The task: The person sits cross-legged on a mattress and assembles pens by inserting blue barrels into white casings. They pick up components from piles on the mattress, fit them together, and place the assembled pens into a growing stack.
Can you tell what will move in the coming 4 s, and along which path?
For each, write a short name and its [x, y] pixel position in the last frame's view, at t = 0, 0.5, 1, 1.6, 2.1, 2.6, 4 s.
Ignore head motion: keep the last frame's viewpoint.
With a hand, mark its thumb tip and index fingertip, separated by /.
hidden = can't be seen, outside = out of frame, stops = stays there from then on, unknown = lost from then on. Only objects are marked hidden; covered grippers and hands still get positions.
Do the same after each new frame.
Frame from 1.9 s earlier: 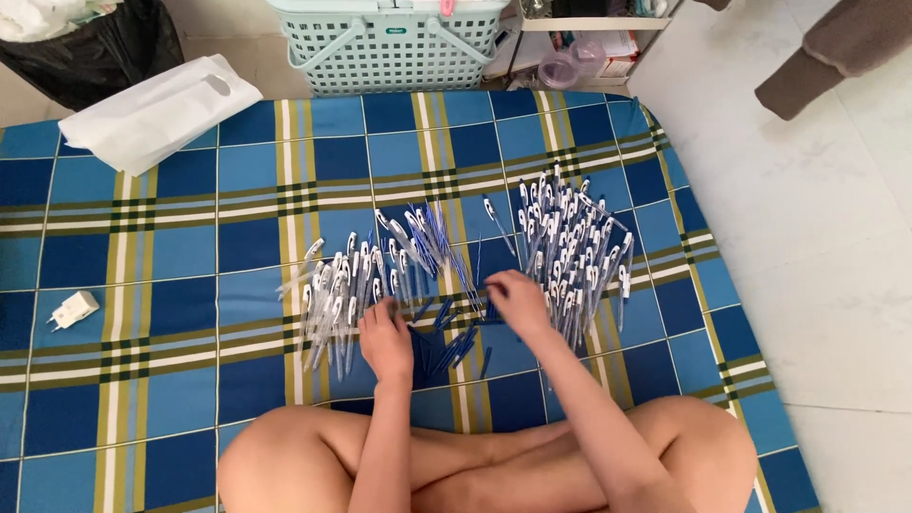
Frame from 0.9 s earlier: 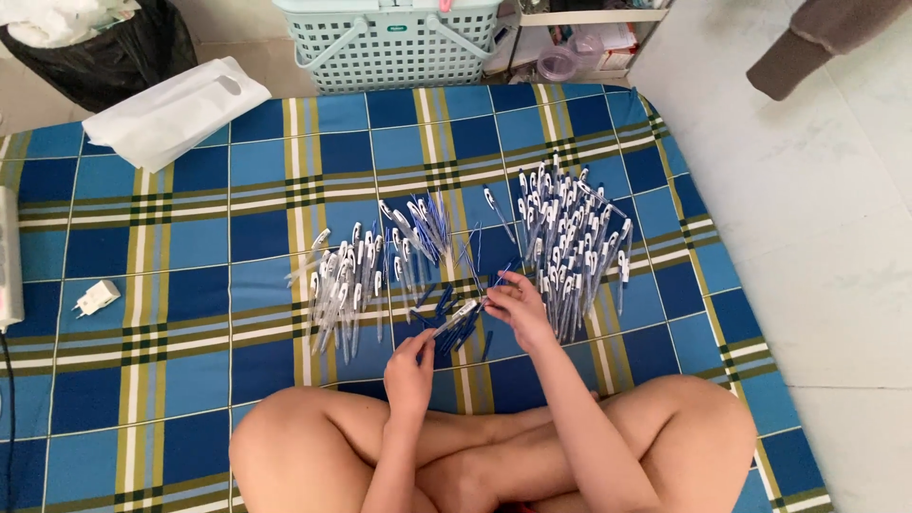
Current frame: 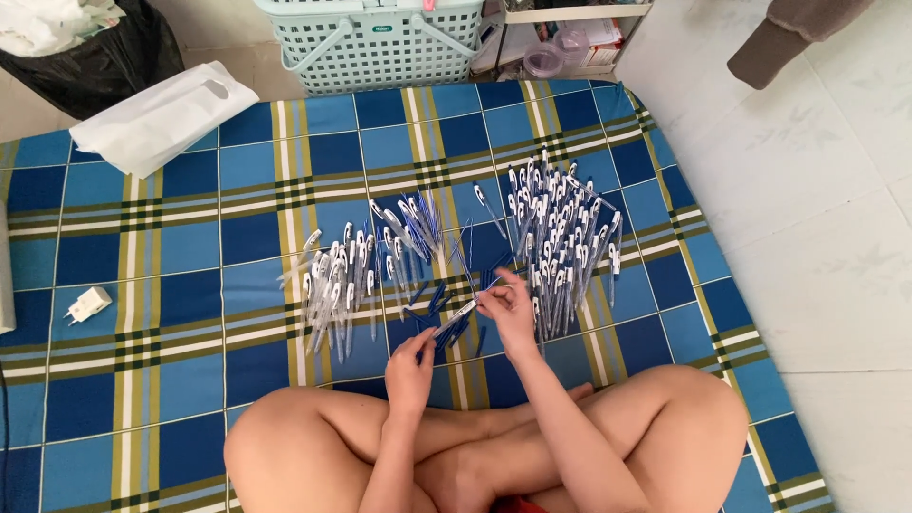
right hand: [481, 293]/[498, 271] [469, 318]/[490, 332] [494, 284]/[495, 277] [494, 288]/[498, 284] [492, 286]/[492, 294] [490, 289]/[486, 306] [489, 291]/[480, 289]

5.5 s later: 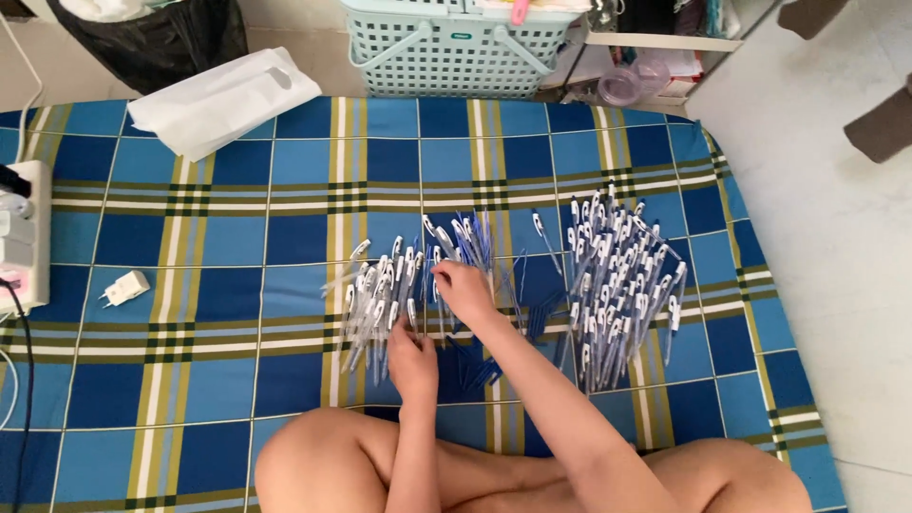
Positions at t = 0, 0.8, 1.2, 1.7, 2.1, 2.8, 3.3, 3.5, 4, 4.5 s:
clear pen casing with white grip: [412, 315] [420, 315] [428, 314] [501, 385] [502, 394] [506, 391] [489, 377] [486, 375] [492, 381] [499, 384]
left hand: [418, 340]/[403, 320] [420, 329]/[414, 320] [426, 318]/[422, 320] [508, 392]/[502, 397] [516, 403]/[505, 401] [510, 395]/[509, 383] [489, 381]/[490, 370] [488, 381]/[487, 369] [495, 385]/[494, 372] [500, 388]/[499, 375]
right hand: [435, 276]/[430, 274] [444, 304]/[451, 308] [525, 379]/[521, 376] [549, 353]/[540, 352] [529, 364]/[529, 359] [546, 364]/[562, 336] [518, 373]/[512, 368] [514, 379]/[512, 375] [531, 369]/[525, 364] [524, 365]/[526, 372]

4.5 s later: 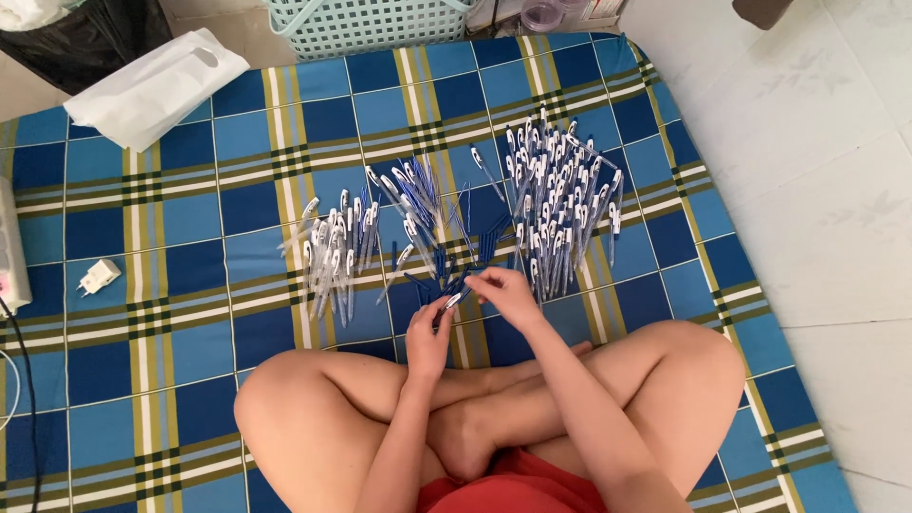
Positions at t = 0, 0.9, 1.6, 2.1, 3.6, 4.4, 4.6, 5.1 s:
clear pen casing with white grip: [450, 304] [452, 305] [458, 305] [472, 278] [498, 225] stops
thin blue ink refill: hidden hidden hidden hidden [468, 247] [463, 264] [462, 266] [477, 254]
left hand: [450, 306]/[449, 296] [455, 306]/[454, 297] [457, 307]/[457, 299] [458, 302]/[446, 283] [453, 273]/[452, 269] [450, 285]/[444, 273] [453, 280]/[443, 270] [397, 278]/[396, 267]
right hand: [467, 279]/[471, 287] [464, 278]/[473, 292] [467, 274]/[469, 291] [478, 264]/[492, 238] [471, 239]/[476, 235] [459, 262]/[464, 258] [458, 262]/[462, 260] [467, 258]/[493, 233]

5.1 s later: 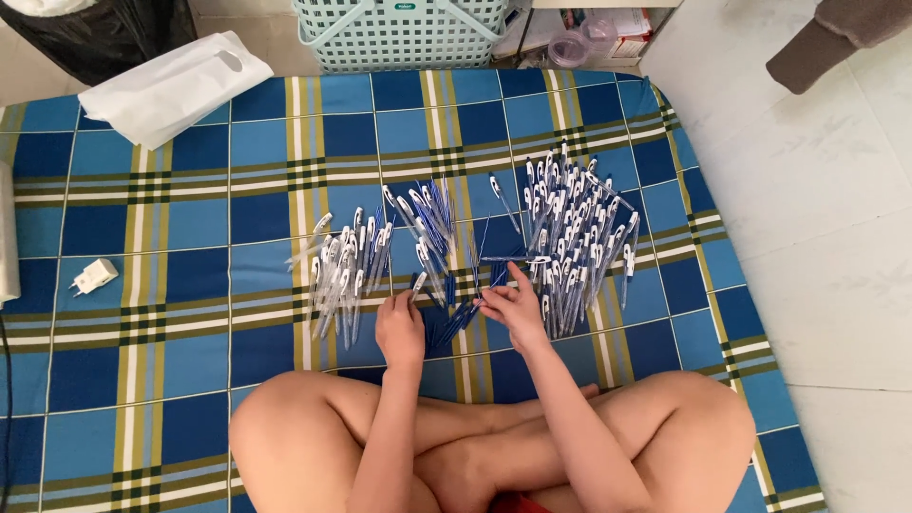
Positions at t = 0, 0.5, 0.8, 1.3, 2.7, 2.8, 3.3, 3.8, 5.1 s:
clear pen casing with white grip: [416, 288] [449, 322] [451, 320] [437, 316] [455, 324] [457, 322] [459, 325] [455, 321] hidden
left hand: [408, 303]/[408, 292] [439, 339]/[445, 326] [441, 337]/[446, 323] [432, 326]/[433, 315] [449, 334]/[450, 322] [449, 333]/[451, 322] [456, 336]/[457, 325] [457, 330]/[454, 320] [409, 285]/[411, 279]
right hand: [484, 292]/[510, 267] [487, 290]/[516, 260] [473, 300]/[492, 272] [464, 314]/[462, 313] [472, 301]/[469, 292] [468, 305]/[462, 294] [468, 297]/[464, 289] [456, 311]/[463, 292] [458, 280]/[461, 282]

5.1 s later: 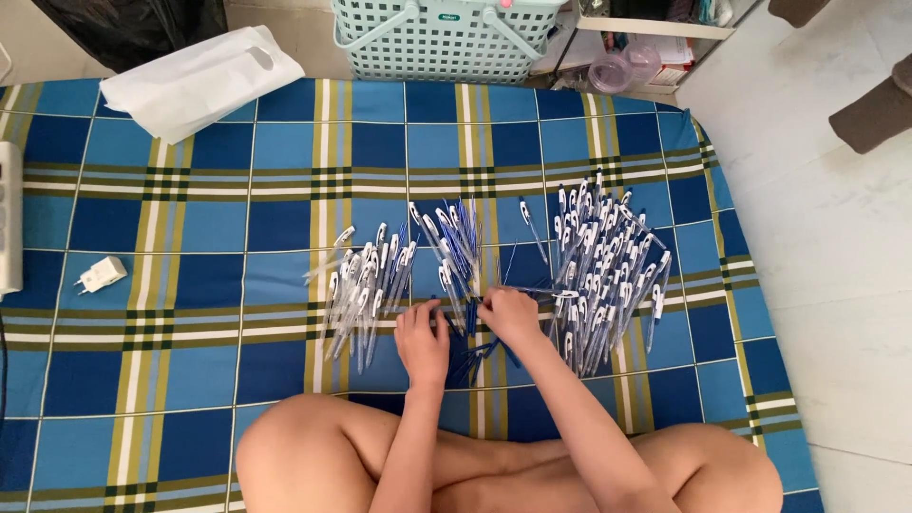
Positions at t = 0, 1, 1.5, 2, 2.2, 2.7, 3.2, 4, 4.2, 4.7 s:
clear pen casing with white grip: hidden hidden hidden hidden hidden [445, 338] [480, 367] [481, 361] [483, 362] [488, 368]
thin blue ink refill: hidden [511, 354] [509, 354] [508, 356] [502, 354] [513, 349] [526, 341] hidden hidden hidden
left hand: [434, 310]/[436, 303] [473, 355]/[475, 352] [473, 355]/[475, 350] [484, 353]/[475, 345] [391, 329]/[381, 315] [439, 356]/[442, 345] [469, 380]/[474, 368] [473, 379]/[476, 365] [474, 378]/[478, 366] [482, 378]/[483, 368]
right hand: [482, 307]/[485, 309] [525, 354]/[530, 352] [522, 353]/[527, 350] [515, 351]/[517, 349] [510, 352]/[513, 351] [521, 346]/[528, 332] [527, 345]/[548, 326] [539, 311]/[536, 307] [530, 309]/[530, 306] [506, 344]/[519, 355]

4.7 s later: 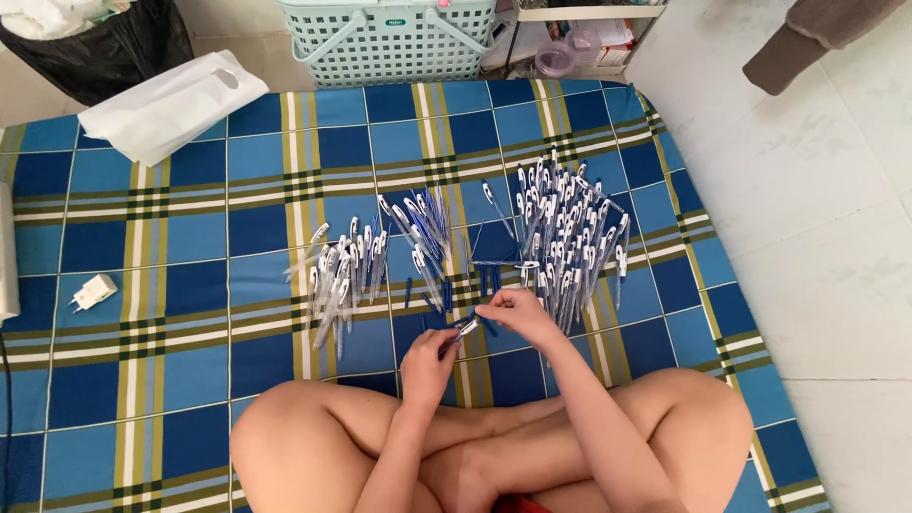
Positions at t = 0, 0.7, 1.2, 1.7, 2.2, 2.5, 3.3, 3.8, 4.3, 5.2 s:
clear pen casing with white grip: [462, 332] [462, 328] [464, 328] [457, 333] [556, 253] hidden hidden hidden hidden hidden
clear pen casing with white grip: hidden hidden hidden hidden hidden hidden [338, 294] [405, 296] [437, 315] [450, 323]
thin blue ink refill: hidden hidden hidden hidden hidden hidden [450, 245] [449, 287] [476, 311] [474, 312]
left hand: [457, 342]/[457, 333] [456, 342]/[457, 335] [458, 343]/[459, 335] [457, 341]/[456, 332] [355, 313]/[342, 297] [343, 310]/[328, 298] [349, 297]/[343, 297] [424, 312]/[422, 316] [456, 340]/[454, 341] [461, 349]/[457, 346]
right hand: [474, 306]/[488, 316] [476, 293]/[473, 308] [475, 297]/[477, 298] [460, 311]/[460, 305] [545, 253]/[556, 245] [473, 268]/[475, 263] [448, 251]/[454, 251] [446, 295]/[451, 295] [467, 322]/[465, 319] [463, 329]/[464, 323]

